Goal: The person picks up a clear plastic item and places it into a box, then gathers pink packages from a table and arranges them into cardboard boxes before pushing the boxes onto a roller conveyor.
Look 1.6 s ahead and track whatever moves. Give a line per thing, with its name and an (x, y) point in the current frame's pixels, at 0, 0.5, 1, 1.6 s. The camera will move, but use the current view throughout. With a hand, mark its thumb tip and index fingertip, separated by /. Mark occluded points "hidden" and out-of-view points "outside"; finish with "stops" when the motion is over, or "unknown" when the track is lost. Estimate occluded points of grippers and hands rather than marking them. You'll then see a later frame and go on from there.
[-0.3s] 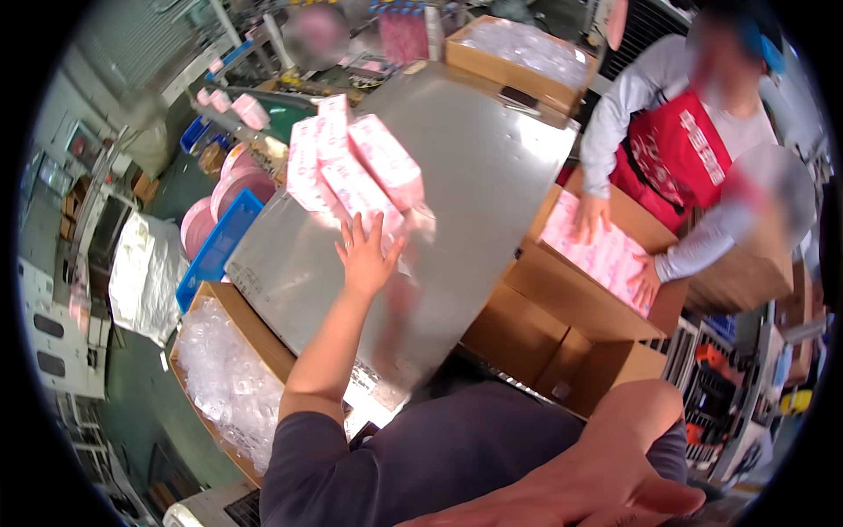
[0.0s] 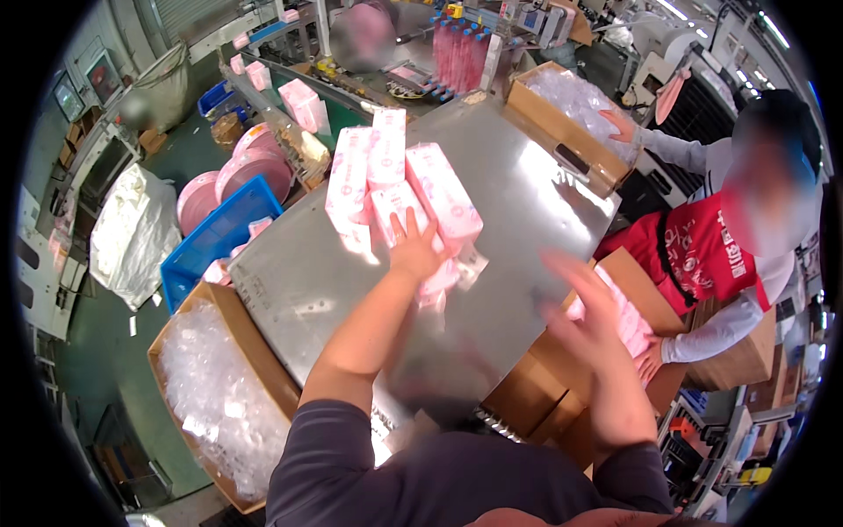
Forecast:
pink tissue package: (404, 228) (450, 243) (470, 254) (472, 254)
pink tissue package: (444, 194) (488, 218) (516, 238) (518, 246)
pink tissue package: (386, 149) (386, 149) (396, 145) (449, 199)
pink tissue package: (348, 179) (348, 179) (348, 179) (401, 212)
left hand: (455, 249)/(434, 219) (476, 262)/(471, 241) (423, 193)/(413, 171) (422, 235)/(405, 188)
right hand: (544, 315)/(545, 267) (481, 246)/(500, 220) (482, 265)/(500, 231) (473, 264)/(492, 235)

